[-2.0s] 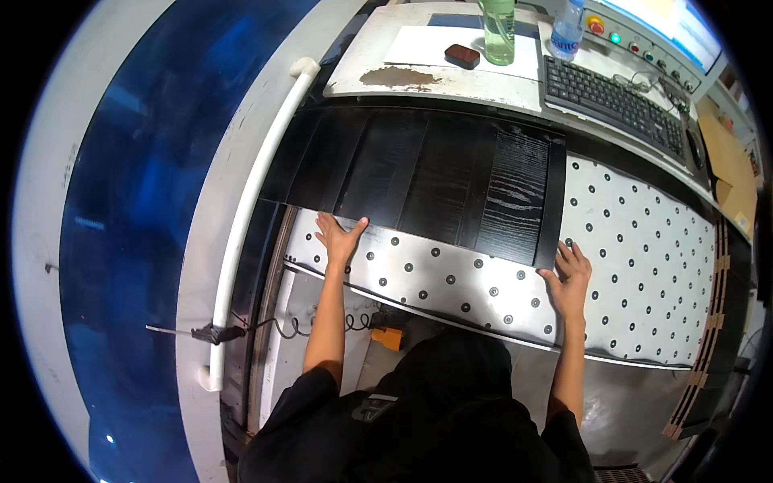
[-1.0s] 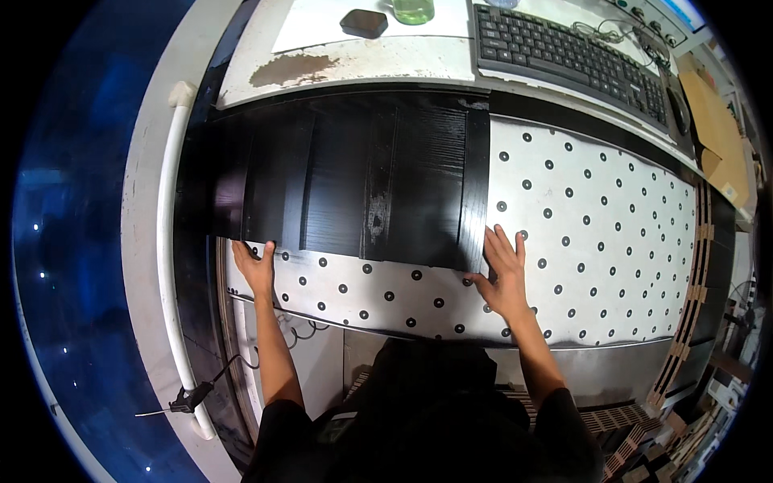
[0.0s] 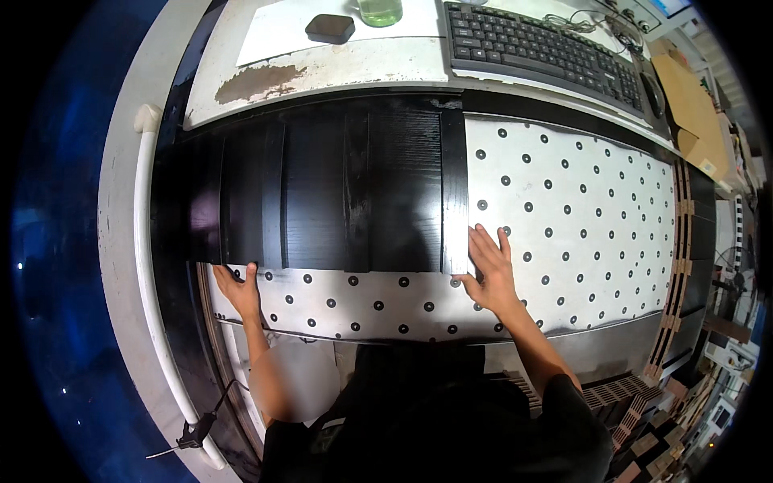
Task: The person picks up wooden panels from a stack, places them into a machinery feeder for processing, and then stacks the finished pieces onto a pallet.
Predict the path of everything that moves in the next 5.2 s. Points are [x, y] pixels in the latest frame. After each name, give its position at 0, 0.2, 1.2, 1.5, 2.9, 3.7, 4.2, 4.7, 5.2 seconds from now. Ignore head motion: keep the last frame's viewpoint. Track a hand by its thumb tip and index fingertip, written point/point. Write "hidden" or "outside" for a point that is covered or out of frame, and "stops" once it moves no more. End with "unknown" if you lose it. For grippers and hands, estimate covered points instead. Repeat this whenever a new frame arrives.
black wood-grain panel: [296, 193] [295, 190] [302, 189] [288, 150] hidden hidden hidden hidden hidden
bundle of black slatted wooden panels: [693, 260] [693, 260] [693, 260] [693, 260] [679, 273] [681, 288] [667, 337] [649, 349] [645, 345]
left hand: [256, 263]/[217, 257] [256, 264]/[216, 262] [249, 244]/[218, 244] [267, 249]/[242, 246] [665, 306]/[646, 297] [658, 332]/[642, 327] [656, 367]/[647, 363] [692, 242]/[692, 218] unknown
right hand: [457, 273]/[470, 236] [455, 273]/[468, 236] [444, 274]/[465, 251] [472, 361]/[487, 342] [665, 356]/[650, 342] [665, 364]/[648, 354] [644, 411]/[637, 400] [631, 425]/[617, 416] [615, 410]/[602, 402]

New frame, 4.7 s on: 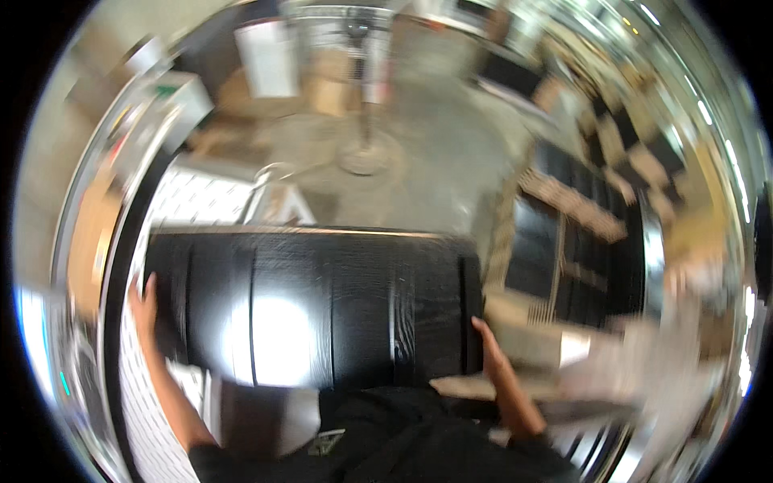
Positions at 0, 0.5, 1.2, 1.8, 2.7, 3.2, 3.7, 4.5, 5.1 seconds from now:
bundle of black slatted wooden panels: [312, 308] [313, 306] [365, 241] [481, 182] [548, 149] [548, 179] [550, 184] [543, 187] [551, 185]
right hand: [474, 317]/[461, 323] [453, 320]/[441, 329] [484, 276]/[468, 287] [561, 219]/[545, 235] [597, 194]/[586, 207] [608, 200]/[601, 215] [609, 202]/[604, 220] [592, 215]/[583, 220] [591, 209]/[588, 224]

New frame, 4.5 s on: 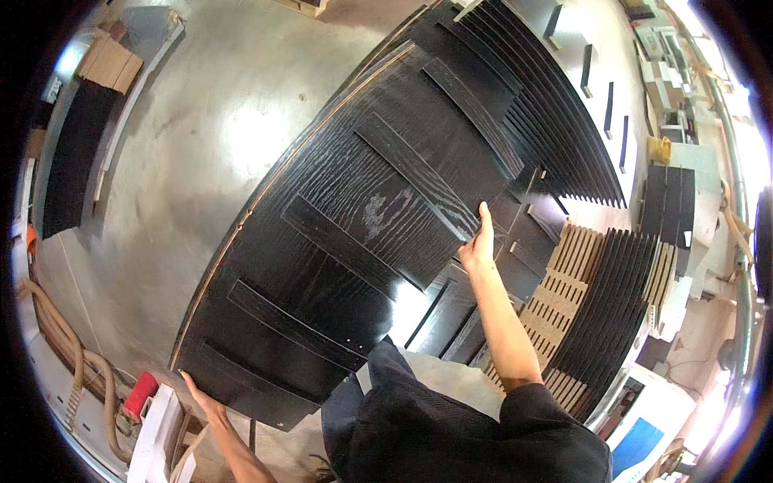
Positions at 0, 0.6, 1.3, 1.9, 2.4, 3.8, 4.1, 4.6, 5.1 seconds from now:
bundle of black slatted wooden panels: [344, 235] [350, 229] [352, 230] [374, 215] [354, 239] [412, 231] [424, 220] [406, 200] [434, 114]
left hand: [183, 373]/[193, 360] [194, 376]/[208, 360] [211, 369]/[225, 352] [225, 345]/[238, 323] [242, 328]/[253, 310] [206, 298]/[208, 275] [133, 218]/[135, 221] [221, 111]/[222, 121] [396, 30]/[384, 40]
right hand: [483, 205]/[466, 204] [473, 202]/[480, 199] [452, 232]/[446, 226] [428, 259]/[424, 247] [446, 235]/[437, 234] [400, 363]/[401, 371] [393, 365]/[397, 372] [451, 313]/[449, 319] [541, 158]/[525, 174]

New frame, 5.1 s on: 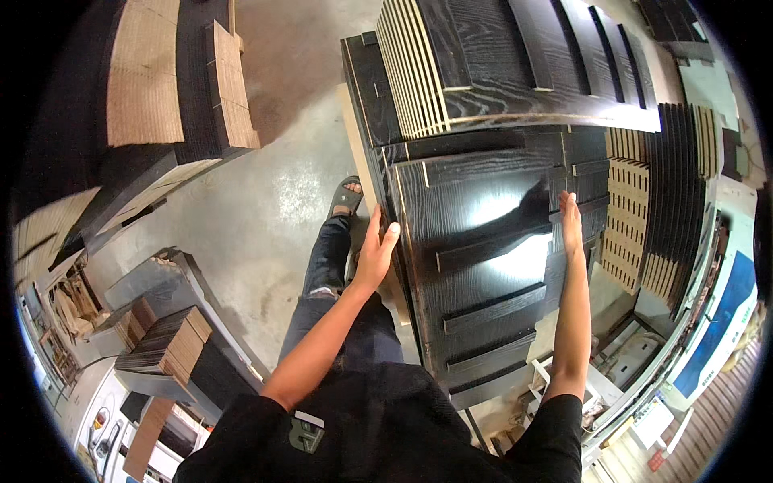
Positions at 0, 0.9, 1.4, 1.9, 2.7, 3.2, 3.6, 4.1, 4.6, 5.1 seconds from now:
bundle of black slatted wooden panels: [477, 260] [473, 277] [470, 271] [461, 266] [458, 261] [464, 258] [471, 264] [470, 264] [445, 241] [500, 319]
left hand: [394, 227]/[380, 207] [413, 207]/[404, 210] [408, 198]/[401, 200] [399, 190]/[393, 193] [396, 179]/[390, 181] [409, 174]/[384, 166] [414, 174]/[391, 168] [406, 171]/[386, 165] [386, 174]/[370, 167] [495, 280]/[505, 249]
right hand: [571, 197]/[561, 194] [546, 188]/[538, 197] [549, 181]/[541, 191] [541, 178]/[536, 185] [543, 166]/[536, 176] [541, 160]/[537, 174] [537, 169]/[534, 182] [541, 169]/[536, 178] [541, 186]/[563, 177] [477, 386]/[486, 384]

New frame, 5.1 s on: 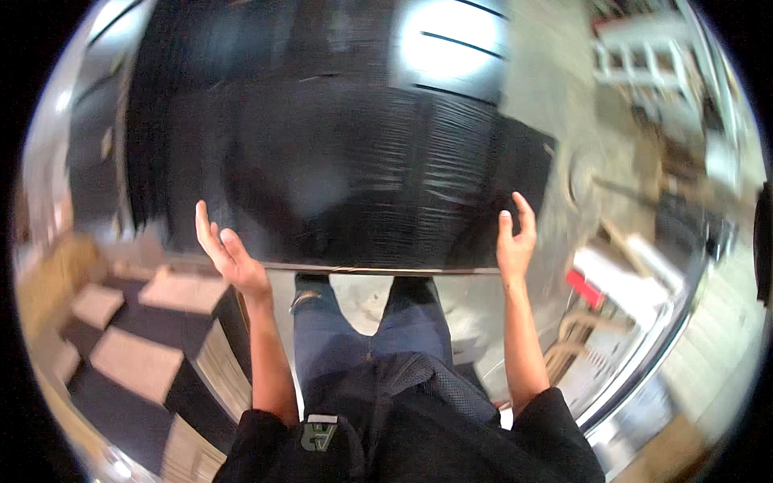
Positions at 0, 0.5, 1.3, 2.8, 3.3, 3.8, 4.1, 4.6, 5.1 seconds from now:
bundle of black slatted wooden panels: [350, 175] [403, 182] [428, 185] [432, 181] [437, 184] [437, 192] [432, 178] [346, 181] [322, 180]
left hand: [223, 229]/[201, 206] [536, 128]/[525, 105] [531, 113]/[500, 106] [520, 106]/[493, 113] [516, 106]/[492, 112] [528, 87]/[500, 80] [508, 106]/[503, 84] [190, 252]/[178, 248] [199, 254]/[206, 252]
right hand: [504, 213]/[514, 196] [495, 268]/[478, 254] [508, 266]/[492, 244] [503, 259]/[487, 235] [503, 256]/[488, 233] [509, 254]/[485, 241] [516, 231]/[507, 224] [530, 227]/[520, 228] [537, 225]/[522, 225]

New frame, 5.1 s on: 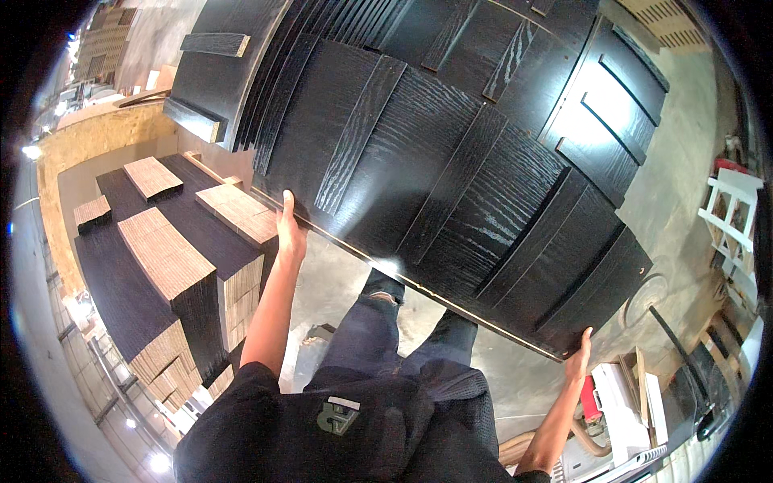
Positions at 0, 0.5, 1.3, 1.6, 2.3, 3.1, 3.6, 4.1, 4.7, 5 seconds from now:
bundle of black slatted wooden panels: [441, 193] [444, 185] [440, 189] [439, 181] [422, 185] [457, 162] [473, 167] [485, 170] [454, 193] [454, 193]
left hand: [286, 193]/[291, 192] [256, 170]/[258, 174] [257, 169]/[261, 168] [260, 168]/[264, 166] [270, 173]/[273, 168] [273, 184]/[263, 183] [272, 184]/[263, 182] [272, 183]/[267, 179] [266, 184]/[265, 185] [259, 188]/[247, 182]
right hand: [590, 329]/[577, 321] [590, 326]/[585, 322] [596, 327]/[601, 325] [578, 225]/[599, 212] [359, 44]/[380, 52] [371, 32]/[404, 38] [371, 32]/[405, 34] [371, 31]/[406, 38] [457, 190]/[466, 164] [555, 347]/[569, 350]

